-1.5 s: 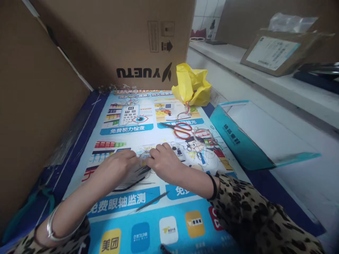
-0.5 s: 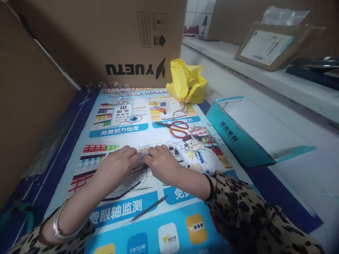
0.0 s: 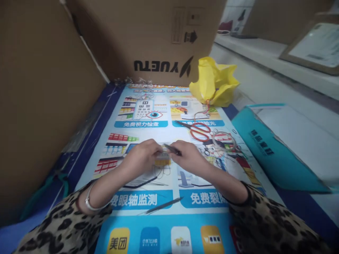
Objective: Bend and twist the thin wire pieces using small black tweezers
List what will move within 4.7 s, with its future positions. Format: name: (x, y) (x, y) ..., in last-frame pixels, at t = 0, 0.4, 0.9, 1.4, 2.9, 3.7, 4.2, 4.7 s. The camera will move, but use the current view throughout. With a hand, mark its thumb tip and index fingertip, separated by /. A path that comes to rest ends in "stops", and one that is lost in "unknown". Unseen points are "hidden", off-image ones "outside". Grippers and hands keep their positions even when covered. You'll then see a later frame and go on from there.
black pliers with yellow handles: (174, 150) (181, 146) (181, 144) (181, 145) (173, 151) (173, 152) (172, 152) (175, 154)
left hand: (154, 153)/(161, 154) (162, 152)/(161, 153) (163, 149)/(161, 151) (164, 149)/(161, 150) (155, 142)/(154, 146) (156, 144)/(157, 149) (154, 141)/(153, 146) (155, 150)/(159, 151)
right hand: (171, 155)/(167, 155) (168, 153)/(169, 153) (168, 151)/(169, 151) (168, 150)/(170, 151) (173, 146)/(172, 144) (173, 147)/(171, 144) (174, 147)/(169, 143) (177, 154)/(173, 154)

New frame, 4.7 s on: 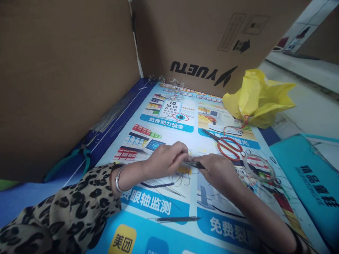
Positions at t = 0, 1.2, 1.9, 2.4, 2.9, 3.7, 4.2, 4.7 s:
black pliers with yellow handles: (198, 165) (190, 168) (189, 169) (190, 167) (198, 170) (208, 155) (203, 157) (206, 157)
left hand: (185, 155)/(188, 157) (186, 153)/(182, 154) (185, 154)/(183, 156) (183, 151)/(184, 154) (184, 151)/(188, 150) (183, 145)/(185, 140) (175, 147)/(175, 149) (180, 146)/(178, 149)
right hand: (201, 165)/(196, 164) (194, 161)/(190, 156) (193, 161)/(190, 156) (197, 164)/(194, 163) (197, 169)/(197, 171) (197, 153)/(197, 157) stops

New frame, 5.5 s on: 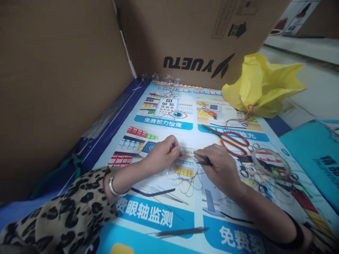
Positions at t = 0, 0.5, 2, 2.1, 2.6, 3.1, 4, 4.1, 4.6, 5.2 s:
black pliers with yellow handles: (206, 162) (204, 165) (203, 165) (204, 164) (204, 159) (207, 159) (207, 159) (213, 155) (210, 157) (199, 160)
left hand: (179, 148)/(177, 151) (180, 148)/(178, 151) (179, 149)/(178, 152) (180, 150)/(179, 152) (185, 156)/(180, 163) (187, 155)/(182, 163) (186, 163)/(182, 166) (186, 160)/(181, 164) (184, 155)/(180, 159) (184, 159)/(183, 164)
right hand: (202, 158)/(195, 155) (205, 159)/(196, 156) (203, 159)/(194, 156) (203, 159)/(194, 156) (200, 156)/(194, 155) (199, 156)/(195, 156) (198, 156)/(196, 157) (202, 152)/(199, 152) (205, 156)/(204, 153) (204, 156)/(203, 155)

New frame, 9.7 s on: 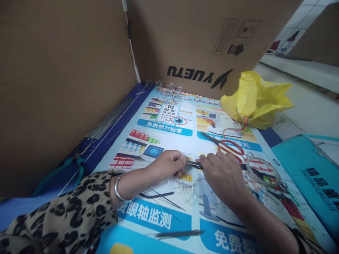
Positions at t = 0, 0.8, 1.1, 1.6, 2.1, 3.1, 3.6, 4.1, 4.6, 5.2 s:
left hand: (184, 164)/(183, 167) (187, 163)/(185, 167) (188, 164)/(185, 167) (190, 162)/(186, 166) (191, 168)/(187, 171) (191, 167)/(187, 171) (191, 167)/(189, 171) (189, 168)/(188, 171) (193, 165)/(190, 170) (192, 166)/(188, 171)
right hand: (204, 162)/(203, 161) (206, 161)/(204, 161) (206, 163)/(203, 161) (206, 162)/(203, 160) (207, 169)/(206, 172) (210, 165)/(208, 169) (211, 166)/(209, 170) (210, 168)/(207, 172) (211, 164)/(205, 164) (207, 163)/(201, 158)

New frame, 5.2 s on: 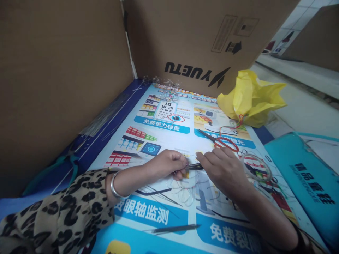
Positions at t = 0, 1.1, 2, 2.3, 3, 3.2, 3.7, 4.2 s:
black pliers with yellow handles: (198, 167) (196, 180) (210, 167) (211, 157) (200, 164) (199, 163) (197, 163) (199, 166)
left hand: (190, 163)/(186, 168) (185, 161)/(183, 164) (188, 161)/(184, 166) (188, 163)/(185, 167) (186, 158)/(182, 162) (186, 161)/(183, 163) stops
right hand: (204, 160)/(198, 155) (197, 173)/(193, 173) (197, 168)/(196, 170) (198, 158)/(199, 161) (208, 166)/(207, 167) (207, 166)/(207, 167) (207, 166)/(205, 166) (199, 168)/(204, 172)

